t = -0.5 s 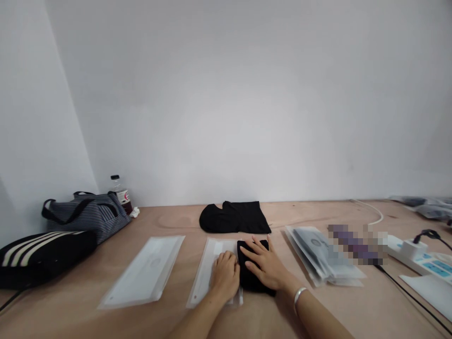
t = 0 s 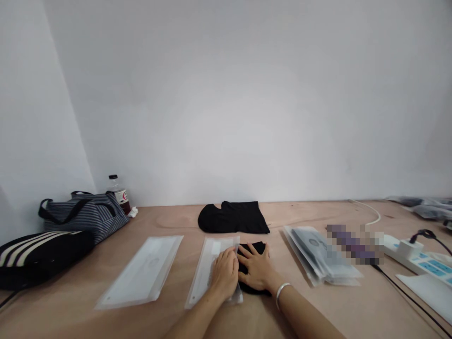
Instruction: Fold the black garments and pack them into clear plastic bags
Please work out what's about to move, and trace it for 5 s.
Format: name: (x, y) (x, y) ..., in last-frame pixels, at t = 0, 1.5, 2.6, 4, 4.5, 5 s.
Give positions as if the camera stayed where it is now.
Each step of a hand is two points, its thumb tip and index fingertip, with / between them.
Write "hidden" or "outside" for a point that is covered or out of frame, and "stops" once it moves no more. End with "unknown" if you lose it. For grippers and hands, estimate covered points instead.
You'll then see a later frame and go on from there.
black balaclava: (253, 266) (238, 282) (240, 280) (240, 266) (239, 263) (240, 259)
clear plastic bag: (213, 270) (230, 255) (236, 255) stops
left hand: (234, 258)/(239, 255) (237, 294)/(242, 264) (232, 277)/(241, 269) (227, 268)/(237, 255) (220, 286)/(228, 255) (205, 274)/(211, 280)
right hand: (235, 271)/(231, 253) (244, 297)/(237, 267) (244, 298)/(239, 267) (254, 272)/(244, 256) (253, 273)/(245, 257) (210, 275)/(210, 279)

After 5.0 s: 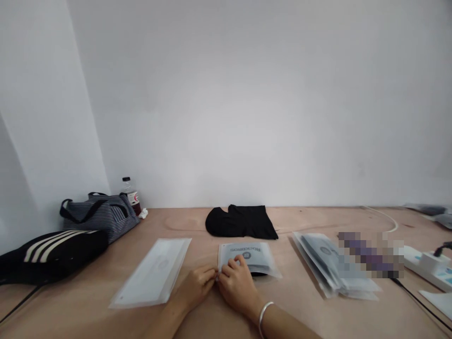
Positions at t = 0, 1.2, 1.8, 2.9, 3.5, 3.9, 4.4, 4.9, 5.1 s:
clear plastic bag: (246, 259) (246, 263) (246, 261) (327, 251) stops
black balaclava: (242, 222) (242, 222) (242, 222) (242, 222) (241, 223) (242, 235) (247, 286) (245, 288) (245, 289)
left hand: (214, 277)/(219, 284) (242, 273)/(245, 255) (235, 260)/(237, 250) (231, 253)/(230, 246) (225, 240)/(229, 238) (218, 258)/(227, 263) (221, 326)/(230, 324) unknown
right hand: (218, 279)/(218, 283) (247, 292)/(244, 256) (256, 278)/(240, 262) (268, 253)/(262, 244) (267, 242)/(261, 243) (278, 261)/(266, 253) (289, 326)/(278, 314) (258, 298)/(256, 263) unknown

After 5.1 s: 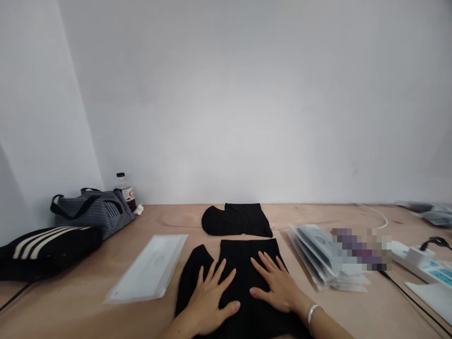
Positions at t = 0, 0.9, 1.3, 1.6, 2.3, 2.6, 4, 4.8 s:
black balaclava: (240, 284) (239, 272) (239, 268) (240, 268) (238, 266) (238, 266) (249, 265) (251, 264)

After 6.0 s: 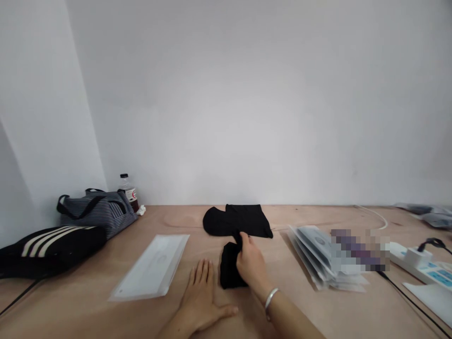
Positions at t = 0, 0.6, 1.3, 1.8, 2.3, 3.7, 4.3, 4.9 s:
black balaclava: (234, 263) (239, 256) (242, 257) (244, 258) (243, 262) (244, 272) (256, 263) (257, 264)
clear plastic bag: (153, 266) (153, 266) (153, 266) (153, 266) (153, 266) (153, 266) (151, 266) (210, 272)
right hand: (246, 254)/(242, 235) (240, 280)/(229, 257) (253, 281)/(244, 258) (256, 278)/(244, 258) (260, 260)/(253, 247) (246, 274)/(240, 257) (257, 262)/(265, 261) (250, 289)/(246, 255)

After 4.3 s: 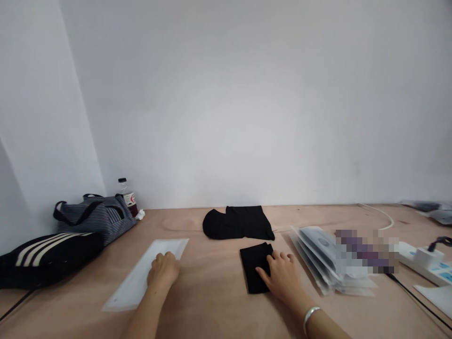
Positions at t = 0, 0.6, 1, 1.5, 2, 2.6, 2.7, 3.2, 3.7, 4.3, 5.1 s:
black balaclava: (258, 266) (259, 268) (260, 263) (258, 267) (258, 270) (260, 280) (250, 289) (251, 291) (246, 280) (244, 278) (241, 268)
clear plastic bag: (148, 273) (209, 278) (226, 279) (226, 279) (226, 279) (223, 275) (221, 268) (235, 258) (238, 258) stops
left hand: (173, 260)/(171, 260) (224, 259)/(226, 263) (239, 266)/(243, 273) (239, 268)/(244, 274) (237, 266)/(242, 273) (242, 262)/(248, 263) (242, 265)/(249, 257) (241, 282)/(247, 275) (243, 292)/(250, 271) (239, 291)/(249, 271) (226, 286)/(232, 257)
right hand: (259, 266)/(267, 265) (252, 295)/(247, 258) (256, 271)/(251, 253) (253, 262)/(248, 253) (245, 277)/(240, 257) (246, 278)/(239, 257) (250, 273)/(242, 257) (265, 316)/(250, 276) (249, 289)/(248, 273) (260, 283)/(252, 273) (258, 278)/(256, 269)

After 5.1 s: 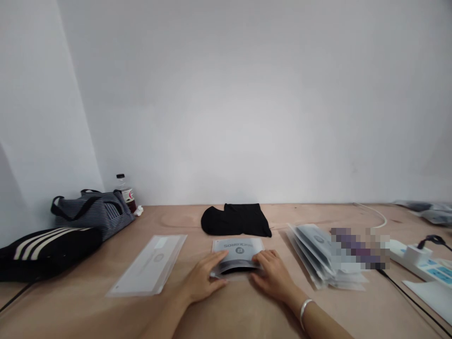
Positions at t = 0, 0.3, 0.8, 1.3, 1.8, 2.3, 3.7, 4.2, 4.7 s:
clear plastic bag: (238, 255) (241, 255) (239, 256) (243, 260) (241, 259) (241, 257) (316, 241) stops
black balaclava: (236, 219) (236, 219) (236, 219) (236, 219) (236, 219) (236, 219) (236, 220) (236, 256) (238, 272)
left hand: (223, 280)/(229, 253) (207, 273)/(216, 270) (212, 272)/(214, 281) (213, 277)/(226, 257) (237, 264)/(237, 250) (216, 243)/(224, 244) (224, 244)/(222, 236) (206, 298)/(215, 292) (231, 272)/(230, 256)
right hand: (255, 273)/(253, 265) (218, 280)/(219, 274) (243, 276)/(243, 281) (269, 280)/(267, 273) (241, 278)/(238, 253) (252, 276)/(232, 260) (253, 243)/(254, 237) (274, 287)/(274, 298) (254, 269)/(255, 253)

